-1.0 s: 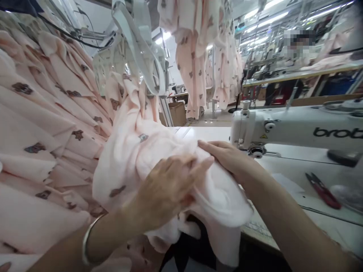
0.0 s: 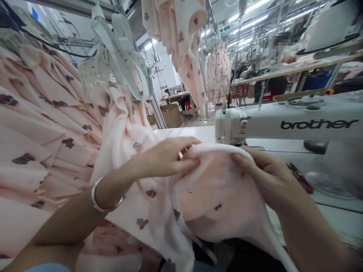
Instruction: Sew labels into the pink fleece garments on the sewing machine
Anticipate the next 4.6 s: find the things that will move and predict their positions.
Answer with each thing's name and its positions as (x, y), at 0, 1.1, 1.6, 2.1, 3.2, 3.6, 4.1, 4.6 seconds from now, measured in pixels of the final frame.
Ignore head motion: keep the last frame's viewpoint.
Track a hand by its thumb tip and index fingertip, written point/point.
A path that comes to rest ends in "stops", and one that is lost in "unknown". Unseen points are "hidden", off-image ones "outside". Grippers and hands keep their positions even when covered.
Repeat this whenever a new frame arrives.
pink fleece garment with bear print: (164, 189) (114, 166) (155, 159) (179, 155) (176, 153) (179, 153) (178, 153) (174, 153)
right hand: (234, 153)/(232, 164) (203, 232)/(190, 226) (244, 199)/(245, 204) (258, 217)/(245, 208) (236, 179)/(239, 178) (242, 183)/(242, 180) (238, 184)/(236, 179) (232, 174)/(233, 178)

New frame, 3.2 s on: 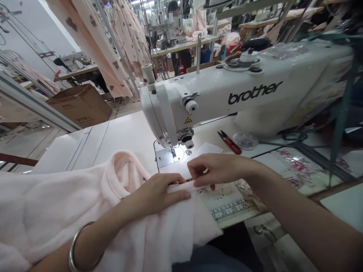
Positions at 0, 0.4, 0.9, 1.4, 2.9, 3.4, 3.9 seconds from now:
pink fleece garment with bear print: (94, 200) (99, 200) (96, 203) (89, 201) hidden hidden (81, 190)
left hand: (190, 195)/(187, 188) (193, 190)/(190, 190) (192, 192)/(191, 195) (185, 179)/(182, 185) unknown
right hand: (198, 186)/(200, 183) (205, 186)/(204, 183) (203, 194)/(197, 184) (191, 179)/(193, 181) unknown

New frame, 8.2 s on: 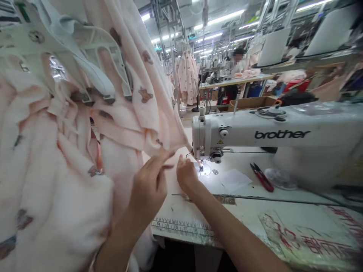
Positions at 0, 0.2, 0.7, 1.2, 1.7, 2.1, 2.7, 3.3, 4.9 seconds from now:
pink fleece garment with bear print: hidden (143, 84) (141, 80) (134, 62) (135, 62) (135, 62) (135, 63) (135, 72) (138, 64)
red thread snips: (262, 178) (262, 178) (262, 178) (262, 178) (262, 178) (262, 178) (256, 172) (216, 177) (209, 185)
right hand: (183, 171)/(180, 159) (180, 192)/(176, 178) (188, 204)/(179, 189) (187, 205)/(180, 189) (187, 205)/(179, 189) (186, 206)/(178, 190) (263, 179)/(258, 180) (227, 186)/(219, 177) (203, 178)/(198, 180)

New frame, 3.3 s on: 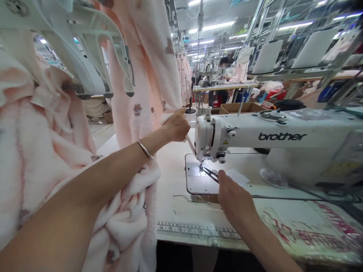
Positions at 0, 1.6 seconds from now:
pink fleece garment with bear print: (139, 64) (143, 56)
red thread snips: (216, 177) (209, 185)
right hand: (228, 186)/(220, 177) (205, 178)/(200, 180)

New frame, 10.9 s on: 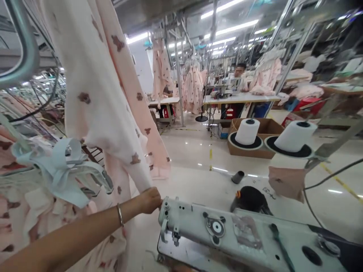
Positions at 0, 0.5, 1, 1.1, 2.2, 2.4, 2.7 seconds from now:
pink fleece garment with bear print: (102, 94) (116, 129) (132, 167) (134, 167) (134, 164) (132, 165) (132, 167)
red thread snips: hidden (172, 258) (178, 247) (179, 245) (168, 241) (168, 241) (168, 245)
left hand: (155, 205)/(153, 208) (157, 202)/(155, 204) (163, 204)/(162, 199) (163, 205)/(163, 200) (168, 218)/(163, 212) stops

